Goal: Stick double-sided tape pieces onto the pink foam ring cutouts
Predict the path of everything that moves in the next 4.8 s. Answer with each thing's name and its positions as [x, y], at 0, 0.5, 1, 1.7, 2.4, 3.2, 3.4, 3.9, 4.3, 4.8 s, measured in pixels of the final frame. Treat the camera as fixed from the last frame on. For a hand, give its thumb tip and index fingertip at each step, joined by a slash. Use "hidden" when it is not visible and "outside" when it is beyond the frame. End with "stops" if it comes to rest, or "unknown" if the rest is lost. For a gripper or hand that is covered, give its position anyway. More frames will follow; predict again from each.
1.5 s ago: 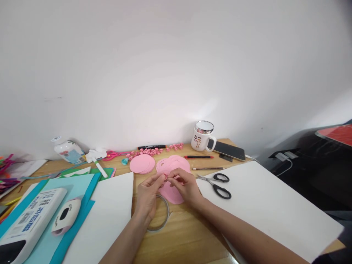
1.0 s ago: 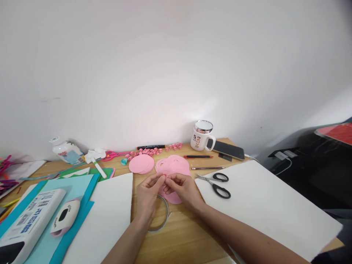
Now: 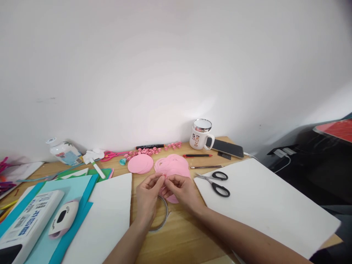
black-handled scissors: [215, 182] [215, 182] [215, 182] [215, 182] [215, 182] [205, 182] [209, 181] [212, 180] [184, 226] [159, 207]
roll of double-sided tape: [155, 213] [155, 213] [155, 213] [155, 213] [155, 213] [155, 213] [155, 213] [151, 223] [149, 224] [143, 214]
left hand: [165, 176]/[163, 175] [168, 179]/[166, 176] [168, 181]/[166, 173] [169, 179]/[169, 174] [166, 181]/[169, 177] [158, 181]/[161, 175] [158, 182]/[163, 174] [160, 181]/[164, 175] [158, 179]/[162, 174] [149, 172]/[150, 168]
right hand: [164, 179]/[162, 186] [165, 178]/[166, 185] [166, 181]/[170, 187] [167, 181]/[170, 187] [166, 181]/[169, 188] [212, 183]/[202, 180] [219, 183]/[209, 178] [219, 179]/[209, 173] [181, 229]/[180, 214] [160, 207]/[156, 199]

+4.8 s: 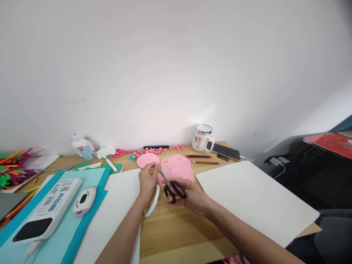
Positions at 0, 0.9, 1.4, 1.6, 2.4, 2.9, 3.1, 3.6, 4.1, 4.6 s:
black-handled scissors: [171, 186] [167, 200] [168, 200] [170, 199] [215, 183] [213, 177] stops
small rolled pink flower: hidden hidden hidden hidden hidden [164, 166] [167, 168] [170, 170] stops
left hand: [157, 165]/[158, 163] [150, 165]/[150, 164] [150, 165]/[151, 163] [151, 164]/[151, 162] [155, 166]/[156, 163] [166, 167]/[166, 165] [169, 168]/[169, 166] [171, 171]/[172, 169] [174, 172]/[173, 169] [174, 171]/[175, 168]
right hand: [171, 188]/[166, 184] [166, 217]/[159, 198] [169, 212]/[168, 207] [170, 210]/[169, 207] [220, 180]/[206, 175] [202, 172]/[201, 174] [201, 173]/[200, 174] [201, 172]/[202, 175] [188, 168]/[190, 173] [174, 172]/[175, 176]

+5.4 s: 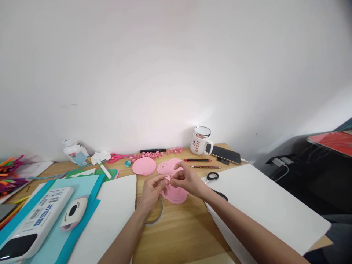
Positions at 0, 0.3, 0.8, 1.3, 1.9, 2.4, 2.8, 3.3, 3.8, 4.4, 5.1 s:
left hand: [170, 180]/[171, 175] [169, 180]/[169, 175] [168, 181]/[172, 179] [168, 182]/[173, 180] [169, 183]/[173, 180] [170, 183]/[173, 181] [170, 182]/[171, 179] [164, 177]/[164, 174] [168, 179]/[170, 179] [171, 181]/[172, 185] [172, 181]/[174, 182]
right hand: [172, 183]/[174, 175] [170, 180]/[175, 179] [171, 179]/[170, 184] [171, 179]/[170, 185] [172, 180]/[171, 185] [171, 182]/[170, 186] [172, 181]/[169, 185] [173, 201]/[169, 202] [176, 182]/[172, 182] [175, 181]/[174, 181] [172, 185]/[166, 179]

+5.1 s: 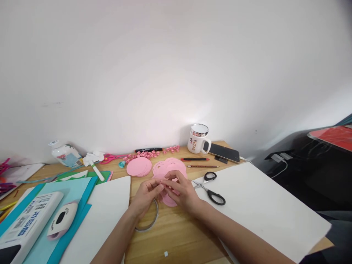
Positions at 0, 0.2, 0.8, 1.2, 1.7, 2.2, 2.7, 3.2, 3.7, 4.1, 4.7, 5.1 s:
small rolled pink flower: [163, 184] [163, 182] [160, 178] [180, 150] stops
pink spiral ring cutout: [171, 193] [171, 193] [171, 193] [171, 193] [171, 193] [171, 193] [171, 193] [169, 190] [170, 196] [163, 194] [161, 176] [159, 178]
left hand: [166, 185]/[168, 185] [165, 184]/[167, 187] [159, 179]/[165, 183] [155, 176]/[157, 172] [153, 178]/[156, 172] [153, 179]/[156, 171] [152, 179]/[155, 172] [151, 179]/[154, 173] [157, 182]/[158, 175] [151, 175]/[157, 179] [144, 171]/[141, 166] [148, 171]/[149, 167]
right hand: [167, 188]/[160, 182] [164, 185]/[159, 180] [162, 183]/[160, 183] [180, 153]/[180, 154] [181, 148]/[182, 151] [182, 149]/[183, 150] [181, 149]/[181, 152] [176, 195]/[172, 181] [175, 194]/[173, 185] [167, 187]/[169, 179] [169, 172]/[169, 171] [165, 175]/[167, 170]

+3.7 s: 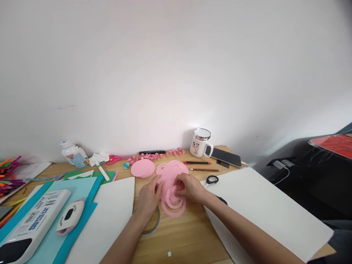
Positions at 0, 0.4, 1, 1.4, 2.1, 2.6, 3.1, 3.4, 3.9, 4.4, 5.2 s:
pink spiral ring cutout: [173, 197] [168, 194] [166, 176] [164, 178] [163, 184] [165, 187] [168, 194] [168, 193] [169, 195] stops
left hand: [161, 183]/[162, 176] [156, 175]/[161, 180] [150, 172]/[146, 167] [153, 172]/[154, 168] [162, 178]/[160, 168] [162, 178]/[162, 175] [169, 181]/[169, 181] [166, 179]/[169, 179] [167, 180]/[169, 182] [169, 181]/[170, 184] [169, 180]/[171, 184]
right hand: [178, 195]/[176, 187] [171, 187]/[173, 180] [174, 173]/[173, 172] [170, 176]/[171, 171] [172, 178]/[172, 175] [172, 173]/[170, 176] [170, 180]/[172, 184] [174, 177]/[171, 180] [173, 180]/[169, 181] [171, 182]/[167, 181] [173, 177]/[168, 182]

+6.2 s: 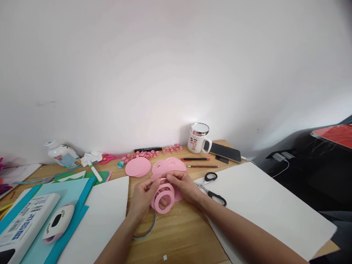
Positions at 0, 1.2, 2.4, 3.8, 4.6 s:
pink spiral ring cutout: [163, 198] [164, 199] [163, 199] [168, 211] [162, 201]
left hand: [162, 180]/[165, 183] [162, 182]/[166, 182] [161, 181]/[164, 182] [170, 189]/[169, 204] [163, 182]/[162, 190]
right hand: [168, 177]/[163, 178] [167, 182]/[165, 172] [169, 180]/[165, 172] [165, 207]/[161, 182] [164, 187]/[161, 183]

